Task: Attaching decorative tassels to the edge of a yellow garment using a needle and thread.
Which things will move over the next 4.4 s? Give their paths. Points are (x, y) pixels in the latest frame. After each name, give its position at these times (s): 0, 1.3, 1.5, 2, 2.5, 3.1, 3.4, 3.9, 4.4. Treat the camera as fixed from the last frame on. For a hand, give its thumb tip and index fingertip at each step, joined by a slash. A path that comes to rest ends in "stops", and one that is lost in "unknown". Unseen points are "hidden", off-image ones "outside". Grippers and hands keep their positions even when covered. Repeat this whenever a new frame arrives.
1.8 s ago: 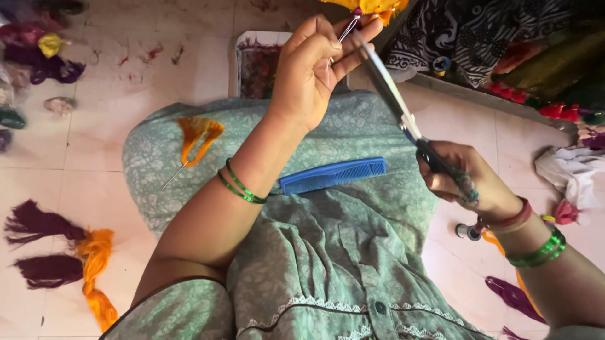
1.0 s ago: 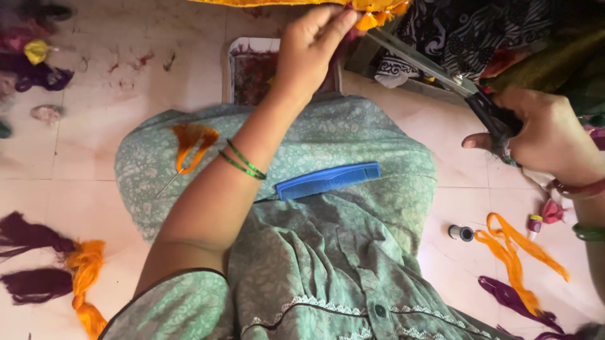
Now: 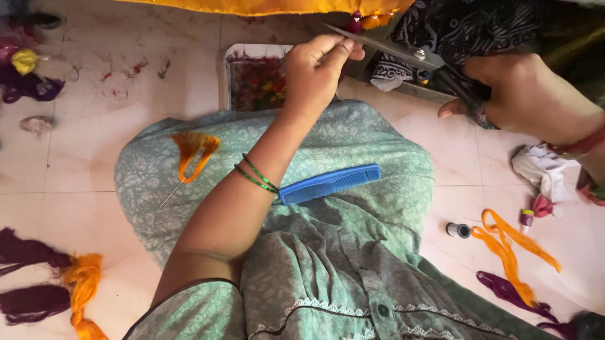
black-handled scissors: (421, 57) (368, 192) stops
magenta thread bundle: (344, 62) (333, 134) (332, 100) (325, 119) (331, 120) (427, 122) (413, 123) (368, 117) (362, 133)
steel sewing needle: hidden (371, 141) (389, 93) (365, 109) (337, 128) hidden hidden hidden (390, 118)
left hand: (347, 41)/(353, 41) (302, 109)/(318, 114) (304, 80)/(291, 56) (313, 136)/(316, 126) (329, 145)/(329, 134) (318, 143)/(310, 142) (356, 77)/(351, 41) (370, 55)/(377, 47) (358, 151)/(344, 148)
right hand: (454, 110)/(470, 84) (375, 147)/(370, 143) (399, 104)/(397, 104) (339, 136)/(332, 134) (334, 143)/(336, 133) (597, 95)/(560, 95) (450, 92)/(449, 95) (394, 107)/(399, 103) (409, 110)/(410, 111)

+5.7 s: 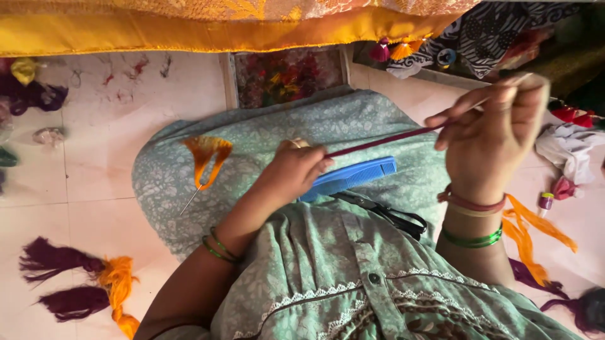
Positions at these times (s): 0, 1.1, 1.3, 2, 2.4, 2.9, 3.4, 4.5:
magenta thread bundle: (373, 144) (334, 141) (334, 141) (363, 158) (370, 153) (371, 149) (398, 137) (356, 134)
steel sewing needle: (492, 95) hidden hidden (434, 123) (479, 105) (491, 102) hidden hidden
left hand: (330, 165)/(321, 162) (345, 166)/(344, 157) (347, 167)/(346, 159) (338, 180)/(329, 179) (327, 174)/(322, 175) (320, 168)/(316, 166) (323, 163)/(315, 133) (343, 49)/(364, 55)
right hand: (505, 86)/(490, 94) (352, 157)/(351, 152) (353, 156)/(354, 151) (451, 111)/(445, 115) (487, 101)/(479, 107) (501, 103)/(493, 105) (494, 100)/(484, 107) (379, 104)/(374, 100)

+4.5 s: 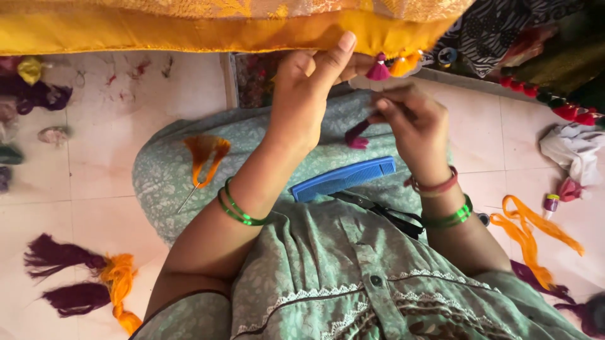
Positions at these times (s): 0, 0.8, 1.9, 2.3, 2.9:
magenta thread bundle: (359, 132) hidden hidden (373, 82) (384, 72)
steel sewing needle: hidden hidden (402, 48) (407, 44) (415, 39)
yellow garment with tassels: (255, 25) (261, 29) (273, 25) (276, 31) (256, 31)
left hand: (348, 45)/(369, 52) (368, 74)/(373, 57) (381, 65)/(393, 56) (379, 52)/(391, 47) (385, 41)/(401, 47)
right hand: (383, 102)/(378, 97) (386, 77)/(382, 78) (400, 90)/(411, 91) (430, 52)/(442, 55) (455, 10)/outside

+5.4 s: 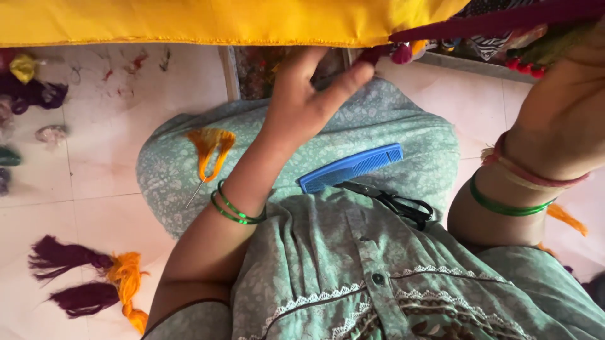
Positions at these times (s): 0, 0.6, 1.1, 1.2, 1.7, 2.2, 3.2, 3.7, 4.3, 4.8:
magenta thread bundle: hidden hidden (475, 80) (436, 96) (373, 55) (367, 61) (382, 72) (386, 76) (363, 81) (367, 45)
yellow garment with tassels: (255, 22) (255, 19) (255, 21) (253, 21) (248, 17) (254, 19) (249, 22) (251, 22) (250, 18) (242, 18)
left hand: (366, 73)/(359, 35) (387, 19)/(399, 21) (386, 53)/(383, 37) (379, 49)/(378, 31) (372, 45)/(387, 51) (353, 72)/(354, 68) (374, 20)/(375, 14) (367, 26)/(374, 18) (369, 38)/(387, 42) (362, 47)/(372, 43)

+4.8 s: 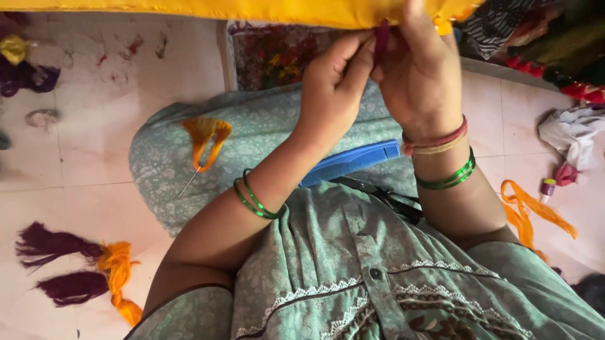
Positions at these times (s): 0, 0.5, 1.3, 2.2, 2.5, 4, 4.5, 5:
blue plastic comb: (350, 161) (350, 161) (350, 161) (350, 161) (350, 161) (350, 161) (367, 120) (435, 65)
magenta thread bundle: (381, 45) hidden hidden (366, 85) (387, 76) hidden hidden (364, 46)
yellow garment with tassels: (260, 10) (264, 12) (266, 13) (264, 8) (270, 6) hidden hidden (415, 11)
left hand: (376, 47)/(385, 43) (386, 22)/(391, 23) (377, 41)/(373, 31) (388, 12)/(379, 55) (389, 14)/(398, 21) unknown
right hand: (423, 12)/(391, 24) (385, 27)/(384, 14) (396, 6)/outside (394, 51)/(376, 60) (398, 127)/(396, 128) (392, 178)/(383, 173) (378, 125)/(361, 122) (448, 75)/(418, 71)

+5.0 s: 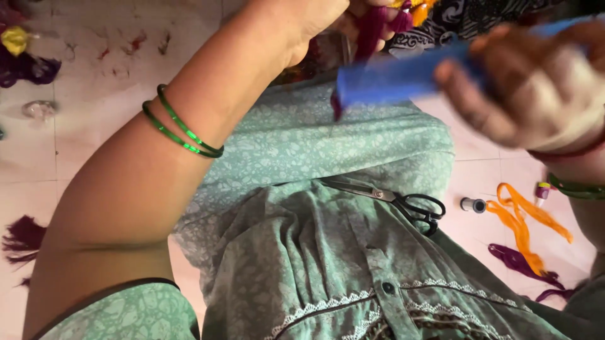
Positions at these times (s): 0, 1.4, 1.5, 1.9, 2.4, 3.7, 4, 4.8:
blue plastic comb: (458, 64) (455, 45) (451, 60) (334, 164) stops
magenta thread bundle: (365, 45) (362, 43) (362, 43) (365, 11) hidden (383, 24) (385, 34) (392, 67)
yellow garment with tassels: (418, 9) (411, 7) (411, 7) outside outside outside outside hidden
right hand: (452, 75)/(422, 71) (442, 54)/(420, 36) (428, 80)/(409, 71) (367, 132)/(371, 97) (388, 13)/outside (393, 46)/(382, 26) (406, 11)/outside (499, 40)/(487, 47)

